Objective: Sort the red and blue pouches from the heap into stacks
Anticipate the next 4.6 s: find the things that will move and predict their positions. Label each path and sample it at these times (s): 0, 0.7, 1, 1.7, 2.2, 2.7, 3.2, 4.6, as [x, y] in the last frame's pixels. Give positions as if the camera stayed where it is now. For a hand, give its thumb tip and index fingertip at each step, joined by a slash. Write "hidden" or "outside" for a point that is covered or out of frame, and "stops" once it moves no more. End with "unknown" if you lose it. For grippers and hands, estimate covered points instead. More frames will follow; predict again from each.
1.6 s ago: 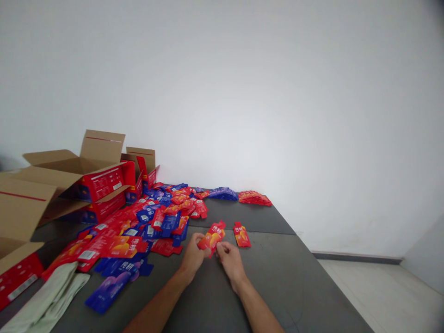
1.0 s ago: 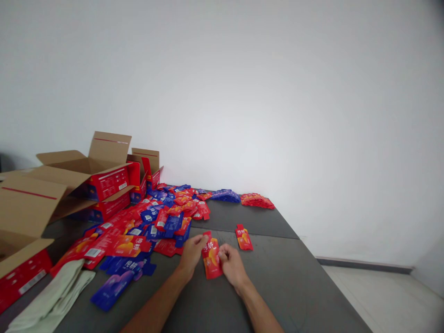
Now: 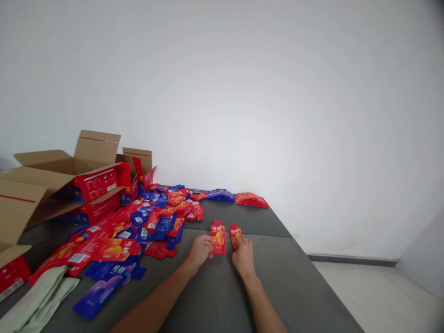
red pouch: [218, 239] [226, 234] [227, 233] [234, 232] stops
red pouch: [176, 228] [176, 228] [176, 228] [176, 228] [176, 228] [176, 228] [176, 228] [188, 227]
left hand: [215, 247]/[216, 243] [224, 243]/[228, 238] [230, 246]/[234, 241] [238, 244]/[241, 240] [220, 248]/[222, 238] [194, 252]/[186, 245] [197, 250]/[192, 240] [180, 239]/[182, 229]
right hand: [238, 249]/[233, 239] [240, 255]/[235, 241] [239, 249]/[234, 239] [242, 247]/[238, 239] [233, 249]/[231, 237] [219, 257]/[214, 245] [218, 258]/[212, 247] [213, 255]/[209, 248]

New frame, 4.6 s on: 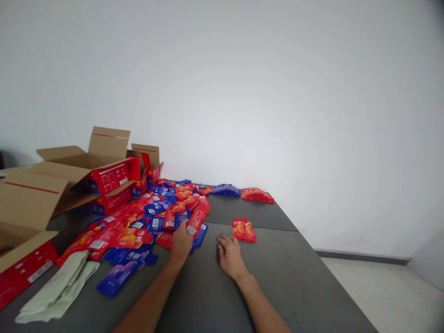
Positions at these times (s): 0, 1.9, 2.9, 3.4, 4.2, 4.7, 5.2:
red pouch: [196, 219] [218, 227] [233, 227] stops
right hand: [221, 246]/[217, 240] [228, 242]/[224, 231] [247, 240]/[243, 234] [247, 240]/[243, 233] [243, 242]/[240, 230] [227, 244]/[226, 234] [222, 247]/[218, 239]

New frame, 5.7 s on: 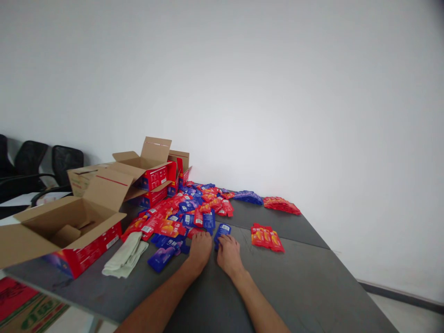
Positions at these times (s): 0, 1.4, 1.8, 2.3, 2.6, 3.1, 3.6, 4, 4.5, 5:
red pouch: [194, 233] [238, 234] [241, 232] [250, 233] stops
left hand: [207, 239]/[208, 237] [238, 236]/[237, 235] [242, 241]/[239, 229] [249, 238]/[253, 235] [252, 243]/[255, 236] [254, 244]/[255, 232] [232, 236]/[231, 232] [224, 225]/[225, 223] [227, 213]/[229, 206] [227, 222]/[228, 216]
right hand: [222, 245]/[217, 239] [242, 242]/[242, 242] [254, 239]/[253, 234] [265, 248]/[263, 238] [267, 249]/[263, 239] [267, 248]/[264, 238] [250, 244]/[245, 233] [236, 234]/[234, 221] [231, 210]/[232, 206] [227, 215]/[224, 213]

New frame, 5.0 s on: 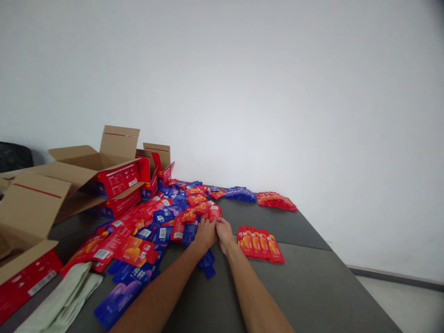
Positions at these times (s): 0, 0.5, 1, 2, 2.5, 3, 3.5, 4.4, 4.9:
red pouch: [214, 214] [217, 243] [227, 259] [231, 250] [235, 244] [237, 242] stops
red pouch: hidden hidden hidden [210, 244] [210, 244] [210, 244] [210, 244] [211, 238] [230, 242]
left hand: [215, 231]/[217, 222] [209, 242]/[211, 235] [223, 242]/[223, 248] [235, 256]/[232, 257] [234, 258]/[228, 252] unknown
right hand: [215, 223]/[211, 220] [221, 251]/[217, 237] [234, 262]/[231, 259] [237, 265]/[237, 271] [244, 258]/[244, 253] [258, 262]/[253, 247] [260, 261]/[254, 247] [259, 260]/[252, 245] [236, 258]/[234, 256]

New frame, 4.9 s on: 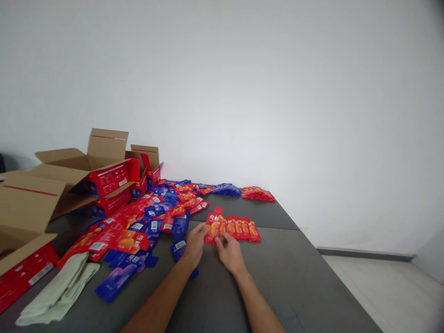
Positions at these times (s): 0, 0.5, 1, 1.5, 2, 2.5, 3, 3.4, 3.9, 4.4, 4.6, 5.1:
red pouch: [213, 225] [217, 227] [203, 247] [213, 233] [212, 226] stops
red pouch: [167, 223] [167, 223] [167, 223] [167, 223] [167, 223] [167, 223] [167, 223] [167, 223] [165, 220] [165, 219] [173, 220] [205, 223]
left hand: [210, 226]/[213, 223] [218, 243]/[217, 240] [207, 226]/[208, 227] [211, 238]/[208, 231] [210, 229]/[212, 225] [219, 239]/[219, 227] [218, 239]/[219, 226] [202, 234]/[205, 226] [169, 228]/[167, 221] [162, 227]/[164, 215] [171, 227]/[175, 217] [199, 233]/[200, 230]
right hand: [218, 237]/[217, 237] [219, 240]/[219, 248] [211, 259]/[210, 264] [217, 242]/[215, 250] [232, 239]/[233, 228] [232, 239]/[232, 231] [231, 239]/[232, 227] [213, 235]/[211, 226] [179, 243]/[176, 227] [178, 238]/[175, 228] [178, 223]/[173, 227] [204, 232]/[201, 231]

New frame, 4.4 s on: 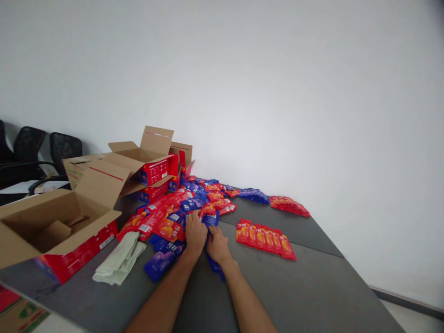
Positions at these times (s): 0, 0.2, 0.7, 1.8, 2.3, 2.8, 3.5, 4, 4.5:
red pouch: [200, 216] [208, 218] [241, 228] [232, 246] [269, 237] [287, 242] [288, 243] [285, 240] [283, 243]
left hand: [199, 223]/[200, 212] [207, 225]/[211, 216] [235, 238]/[235, 234] [233, 228]/[232, 233] [270, 252]/[264, 232] [282, 251]/[283, 242] [283, 252]/[285, 248] [273, 249]/[273, 241] [224, 223]/[225, 217]
right hand: [211, 237]/[208, 226] [216, 223]/[209, 226] [244, 238]/[238, 236] [235, 257]/[237, 259] [275, 243]/[275, 237] [290, 254]/[290, 243] [294, 261]/[288, 247] [282, 252]/[278, 239] [238, 232]/[235, 224]

